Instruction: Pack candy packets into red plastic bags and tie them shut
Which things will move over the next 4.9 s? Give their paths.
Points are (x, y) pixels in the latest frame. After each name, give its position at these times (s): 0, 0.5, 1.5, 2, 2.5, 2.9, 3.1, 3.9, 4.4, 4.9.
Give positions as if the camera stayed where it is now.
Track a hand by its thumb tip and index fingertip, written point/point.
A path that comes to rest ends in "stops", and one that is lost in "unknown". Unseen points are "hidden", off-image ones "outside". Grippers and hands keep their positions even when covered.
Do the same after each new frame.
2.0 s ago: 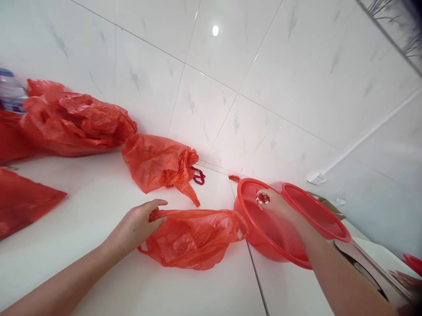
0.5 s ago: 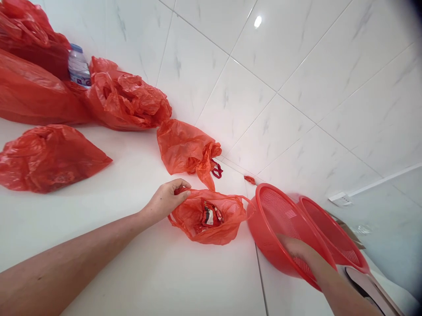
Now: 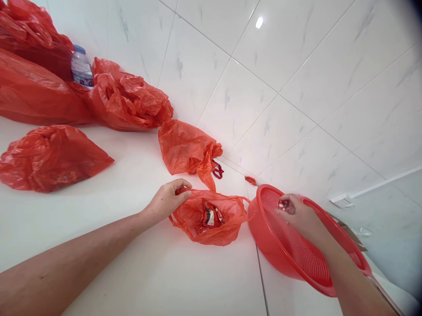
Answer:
red plastic bag of candy: (208, 219) (201, 221) (212, 219) (233, 221) (211, 237) (209, 245) (226, 210) (206, 232) (211, 231) (215, 234)
red and white candy packet: (284, 205) (209, 213) (217, 214) hidden hidden hidden hidden hidden hidden hidden
left hand: (191, 192)/(190, 192) (191, 191)/(191, 188) (187, 187)/(192, 163) (238, 141)/(242, 110) (166, 221)/(163, 180) (215, 218)/(212, 213) (209, 171)/(212, 170) (212, 202)/(211, 194) (208, 197)/(208, 202) (207, 190)/(201, 198)
right hand: (276, 211)/(278, 207) (221, 213)/(223, 196) (264, 206)/(262, 209) (341, 215)/(334, 213) (264, 279)/(268, 216) (236, 213)/(228, 206) (286, 200)/(275, 194) (214, 200)/(210, 197) (226, 200)/(215, 200) (226, 206)/(215, 195)

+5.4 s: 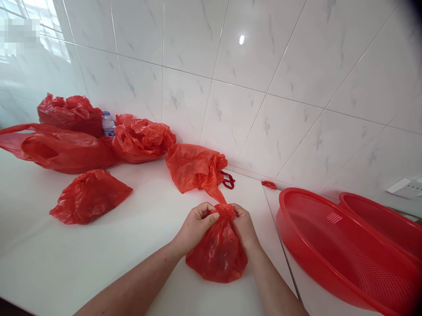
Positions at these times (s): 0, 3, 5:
red plastic bag of candy: (218, 250) (118, 203) (118, 203)
left hand: (218, 214)/(215, 220) (216, 222)/(218, 208) (212, 218)/(221, 214)

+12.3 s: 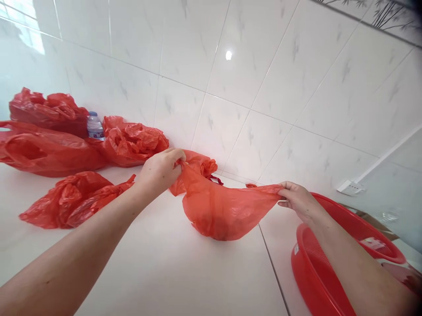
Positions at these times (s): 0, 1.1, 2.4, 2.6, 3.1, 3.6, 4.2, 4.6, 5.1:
red plastic bag of candy: (223, 209) (219, 214) (218, 216) (220, 217) (217, 216) (217, 218) (219, 213) (225, 210) (222, 219)
left hand: (175, 167)/(181, 166) (208, 203)/(207, 191) (217, 193)/(216, 188) (220, 199)/(213, 181) (213, 189)/(212, 191) (217, 193)/(222, 193) (211, 194)/(218, 195) (215, 200)/(217, 201) (220, 215)/(224, 209)
right hand: (275, 192)/(277, 190) (243, 203)/(238, 189) (220, 188)/(221, 202) (219, 189)/(220, 201) (224, 190)/(214, 190) (218, 199)/(217, 198) (234, 195)/(231, 193) (239, 196)/(237, 193) (225, 195)/(224, 194)

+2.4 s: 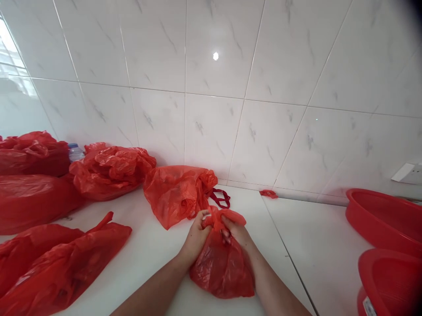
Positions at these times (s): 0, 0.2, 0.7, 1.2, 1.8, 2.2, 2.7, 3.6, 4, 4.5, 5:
red plastic bag of candy: (69, 268) (69, 268) (69, 268) (69, 268) (69, 268) (69, 268) (69, 268) (90, 277) (14, 292) hidden hidden
red plastic bag of candy: (223, 262) (225, 264) (220, 263) (223, 261) (226, 250) (235, 244) (232, 260) (17, 272) outside hidden hidden
left hand: (217, 224)/(216, 214) (222, 234)/(210, 206) (211, 218)/(212, 218) (217, 224)/(225, 221) (210, 226)/(219, 225) (216, 235)/(219, 236) (226, 259)/(231, 246) (80, 258)/(79, 253) outside unknown
right hand: (222, 214)/(227, 235) (220, 215)/(225, 232) (225, 218)/(213, 219) (223, 226)/(222, 225) (245, 216)/(240, 212) (253, 215)/(250, 210) (233, 218)/(231, 214) (236, 222)/(233, 218) stops

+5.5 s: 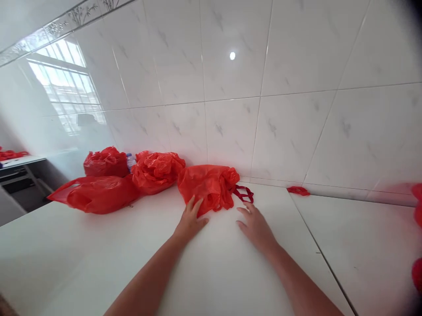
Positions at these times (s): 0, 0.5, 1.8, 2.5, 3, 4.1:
empty red plastic bag: hidden (220, 200) (249, 235) (240, 224) (234, 221) (259, 234)
left hand: (205, 217)/(202, 200) (211, 211)/(203, 201) (231, 231)/(236, 225) (228, 220)/(225, 216) (214, 215)/(209, 216) (248, 236)/(242, 225)
right hand: (241, 220)/(238, 209) (232, 216)/(229, 214) (298, 225)/(301, 226) (276, 222)/(274, 221) (280, 224)/(277, 228) (248, 236)/(243, 233)

